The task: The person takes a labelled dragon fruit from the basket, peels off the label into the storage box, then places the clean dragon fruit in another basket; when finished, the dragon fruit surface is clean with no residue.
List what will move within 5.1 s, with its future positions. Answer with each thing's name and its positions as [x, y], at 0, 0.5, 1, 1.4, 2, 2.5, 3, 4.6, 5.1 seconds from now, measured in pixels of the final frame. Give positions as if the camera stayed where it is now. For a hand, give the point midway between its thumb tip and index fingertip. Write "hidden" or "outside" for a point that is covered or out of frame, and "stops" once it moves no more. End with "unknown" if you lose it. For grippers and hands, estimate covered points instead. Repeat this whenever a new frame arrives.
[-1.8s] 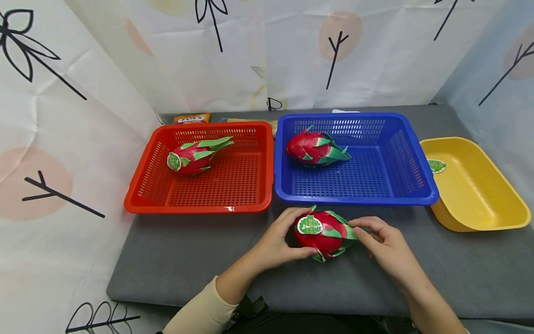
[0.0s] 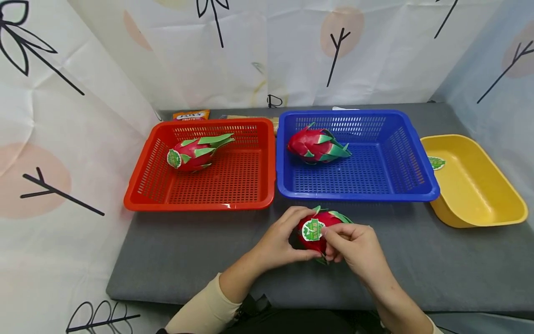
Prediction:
round green and white label: [313, 230] [313, 230] [314, 231] [316, 230] [334, 217] [362, 206] [417, 178] hidden hidden
right hand: [321, 235] [322, 240] [321, 242] [323, 238] [342, 222] [366, 214] [420, 192] unknown

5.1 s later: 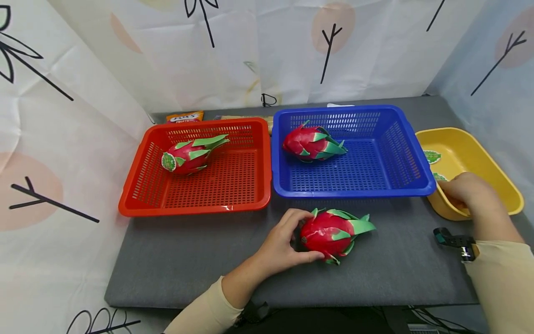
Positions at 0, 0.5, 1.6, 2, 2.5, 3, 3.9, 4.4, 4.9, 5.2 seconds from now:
red dragon fruit: [330, 234] [329, 235] [331, 234] [332, 235] [331, 233] [340, 249] [330, 165] [325, 171] stops
left hand: [318, 237] [319, 238] [321, 238] [324, 242] [323, 241] [325, 255] [325, 168] [321, 170] [312, 171] [314, 171]

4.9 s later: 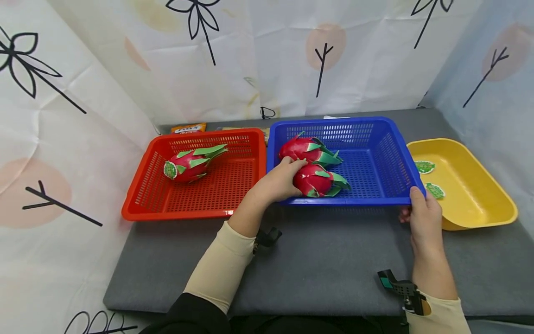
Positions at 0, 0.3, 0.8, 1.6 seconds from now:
left hand: [306, 177] [306, 177] [268, 167] unknown

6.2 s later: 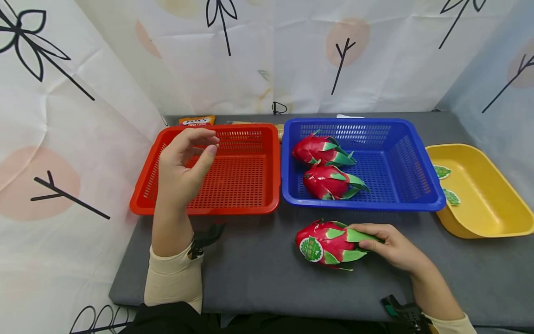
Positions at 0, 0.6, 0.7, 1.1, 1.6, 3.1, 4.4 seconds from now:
round green and white label: [311, 249] [314, 246] [315, 245] [316, 246] [316, 243] [318, 242] [349, 231]
left hand: [215, 142] [289, 221] [297, 231] [315, 243] [319, 242] [321, 240] [318, 235]
right hand: [354, 236] [354, 236] [354, 235] [353, 235] [358, 233] [318, 236] [359, 220]

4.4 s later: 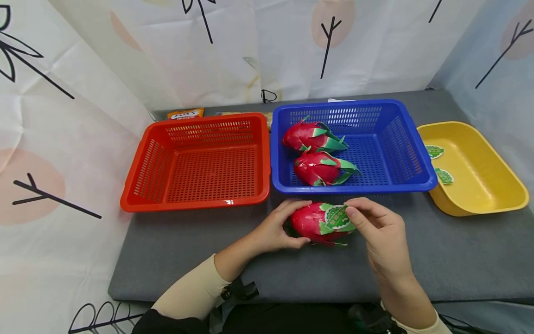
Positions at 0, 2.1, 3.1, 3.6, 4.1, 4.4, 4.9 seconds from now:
round green and white label: [339, 218] hidden [461, 197] stops
left hand: [310, 224] [309, 225] [309, 224] [309, 224] [309, 225] [309, 228] [321, 232]

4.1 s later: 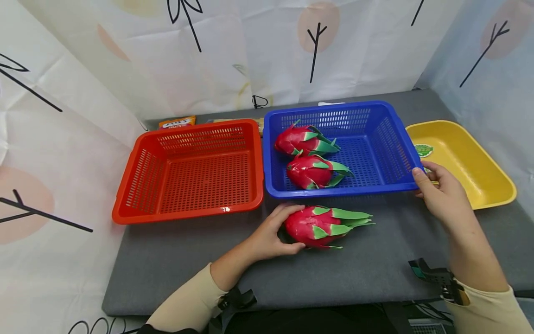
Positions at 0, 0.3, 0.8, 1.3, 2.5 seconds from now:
red dragon fruit with long light green leaves: [315, 226] [315, 227] [322, 231] [335, 241] [370, 145]
left hand: [304, 228] [304, 232] [316, 235] [327, 246] [373, 145]
right hand: [421, 164] [415, 164] [411, 172] stops

